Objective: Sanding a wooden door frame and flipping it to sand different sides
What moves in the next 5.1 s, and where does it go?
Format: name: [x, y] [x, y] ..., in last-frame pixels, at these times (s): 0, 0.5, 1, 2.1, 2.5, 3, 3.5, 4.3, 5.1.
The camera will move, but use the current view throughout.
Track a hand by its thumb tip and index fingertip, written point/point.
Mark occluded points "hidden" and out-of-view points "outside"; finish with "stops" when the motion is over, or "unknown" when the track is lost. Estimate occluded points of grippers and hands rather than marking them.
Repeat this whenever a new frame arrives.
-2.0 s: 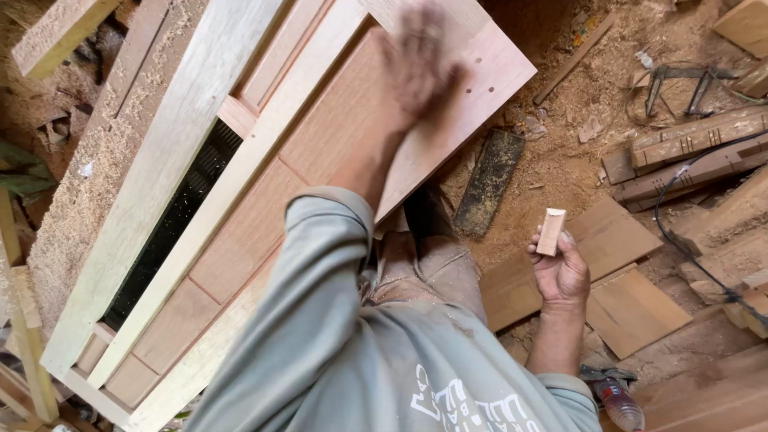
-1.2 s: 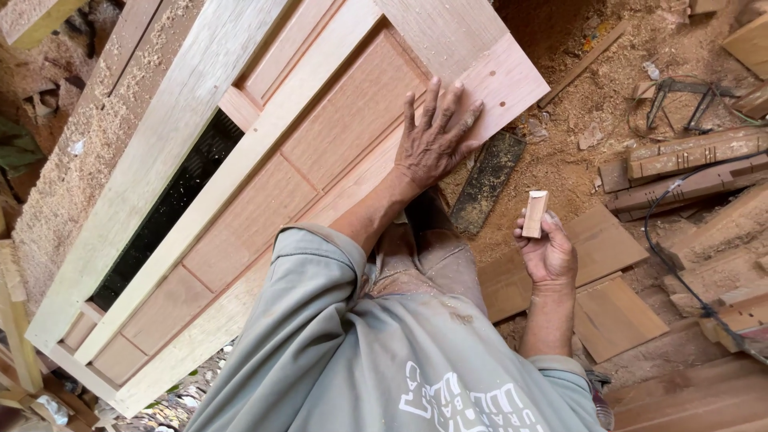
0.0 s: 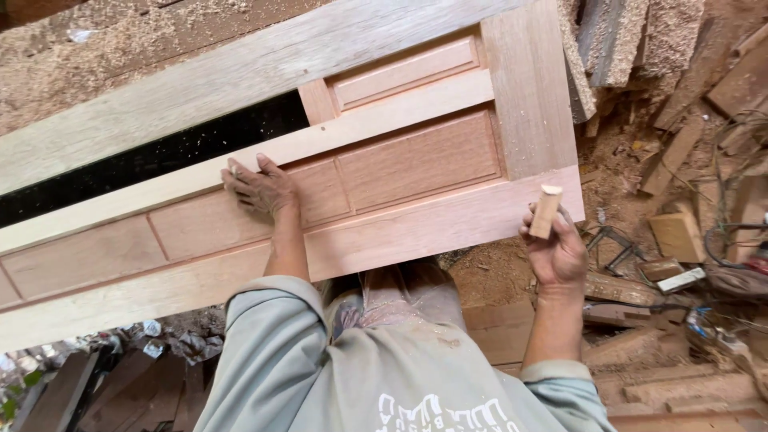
small flat wooden block: [545, 211] [532, 115] [556, 11] [561, 2] outside [461, 50] [345, 107] [332, 131] [370, 79]
right hand: [555, 219]/[553, 206] [543, 119]/[540, 105] [551, 29]/[559, 5] [563, 15]/[564, 1] [584, 1]/outside [467, 55]/[458, 34] [354, 101]/[345, 94] [334, 130]/[325, 120] [377, 70]/[364, 67]

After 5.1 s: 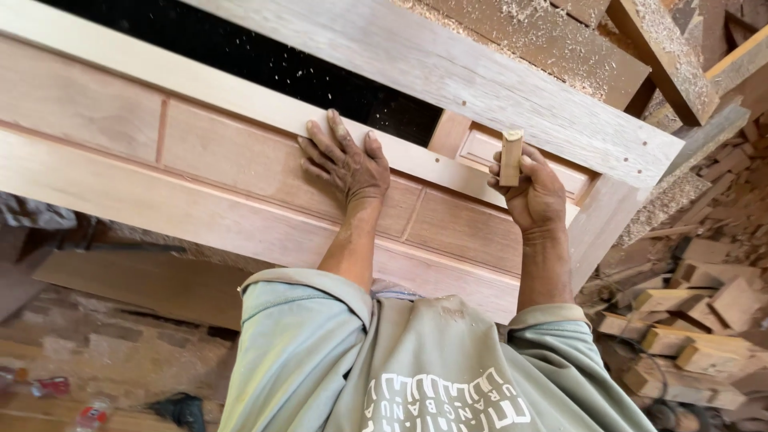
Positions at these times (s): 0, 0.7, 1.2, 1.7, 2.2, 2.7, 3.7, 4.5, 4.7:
wooden panel door with long slot: [330, 126] [330, 126] [330, 126] [314, 89] [304, 102] [221, 159] outside stops
small flat wooden block: [510, 158] [535, 251] hidden hidden hidden [425, 380] [361, 350] [199, 326] [143, 292]
left hand: [370, 132]/[331, 113] [375, 128]/[334, 108] [252, 197]/[209, 207] [229, 190]/[208, 206] [182, 216]/[161, 223] [200, 304]/[205, 291] [240, 324]/[238, 314] [192, 337]/[195, 330] [165, 330]/[172, 325]
right hand: [523, 159]/[514, 145] [539, 252]/[544, 244] unknown

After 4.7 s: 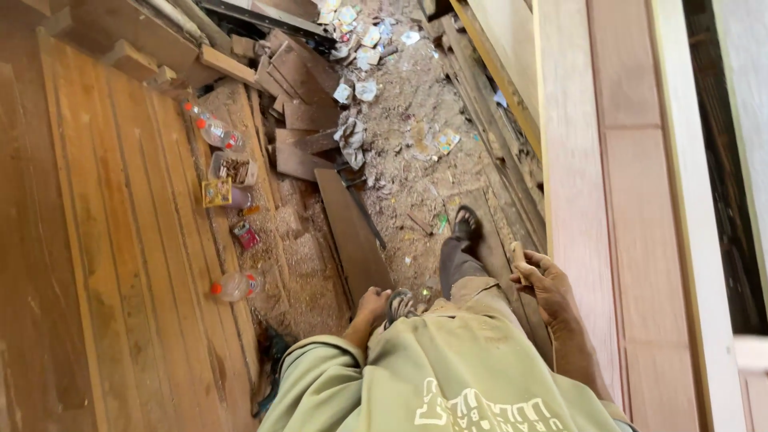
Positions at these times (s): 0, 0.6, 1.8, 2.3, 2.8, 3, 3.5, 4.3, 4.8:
small flat wooden block: [520, 260] [478, 63] hidden hidden outside outside outside outside outside
left hand: [392, 288]/[383, 290] [368, 214]/[367, 223] [328, 74]/[331, 87] outside/[324, 9] outside/[332, 3] outside/[332, 0] outside/[336, 5] [357, 7]/[357, 24] [353, 67]/[364, 76]
right hand: [519, 263]/[523, 253] [483, 71]/[478, 60] unknown

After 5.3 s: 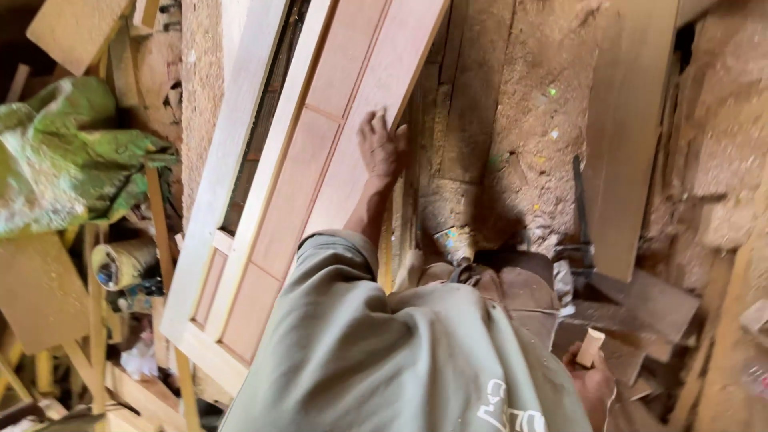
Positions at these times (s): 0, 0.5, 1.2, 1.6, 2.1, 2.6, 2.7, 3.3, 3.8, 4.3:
wooden panel door with long slot: [294, 102] [294, 102] [294, 102] [294, 102] [335, 34] outside outside [484, 29] [512, 22] [506, 11]
small flat wooden block: [589, 348] [629, 222] outside outside outside outside outside outside outside outside
left hand: [407, 128]/[385, 109] [371, 109]/[347, 117] [370, 115]/[340, 117] [376, 49]/[355, 61] outside outside outside outside outside outside
right hand: [580, 348]/[583, 344] [639, 215]/[619, 216] outside outside outside outside outside outside outside outside

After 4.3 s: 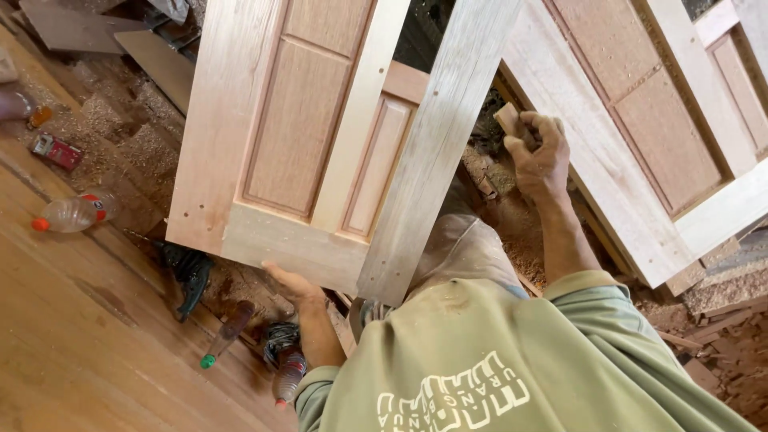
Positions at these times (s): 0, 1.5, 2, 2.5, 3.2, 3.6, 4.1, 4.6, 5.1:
wooden panel door with long slot: [360, 96] [369, 80] [364, 93] [355, 124] [360, 138] [360, 113] [368, 95] stops
small flat wooden block: [511, 122] [507, 8] [505, 45] [457, 143] [430, 192] [469, 147] [512, 21] [496, 23] [508, 6]
left hand: [268, 250]/[268, 252] [262, 254]/[261, 270] [265, 250]/[260, 274] [277, 233]/[280, 238] [276, 252]/[284, 251] [271, 236]/[283, 246] [269, 249]/[277, 252] stops
right hand: [508, 140]/[523, 120] [522, 18]/[516, 7] [515, 47]/[505, 41] [467, 146]/[460, 139] [434, 203]/[431, 185] [475, 152]/[471, 143] [530, 35]/[529, 28] [511, 39]/[501, 15] [518, 6]/[509, 6]

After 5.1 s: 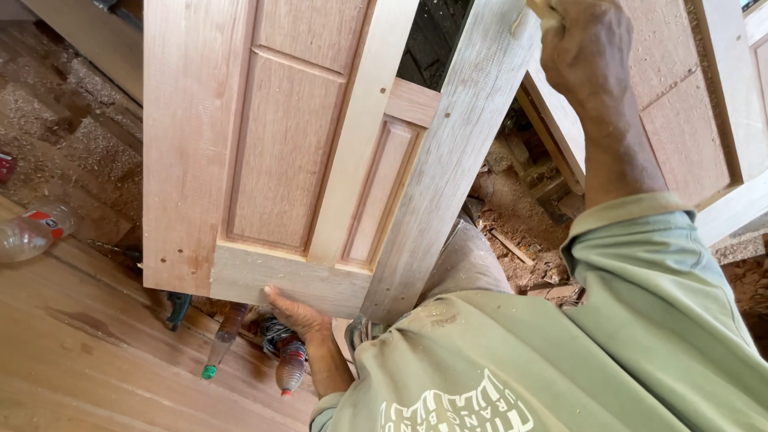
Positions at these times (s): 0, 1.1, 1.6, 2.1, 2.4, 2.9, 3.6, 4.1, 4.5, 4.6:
wooden panel door with long slot: [366, 96] [365, 96] [366, 103] [367, 109] [366, 111] [364, 109] [367, 108] [369, 105] [365, 111] [364, 109]
small flat wooden block: [541, 10] [531, 38] [542, 5] [532, 22] [525, 32] [544, 8] [528, 60] [520, 70] [530, 42] [526, 43]
right hand: [553, 10]/[542, 9] [543, 47]/[535, 42] [560, 14]/[544, 4] unknown

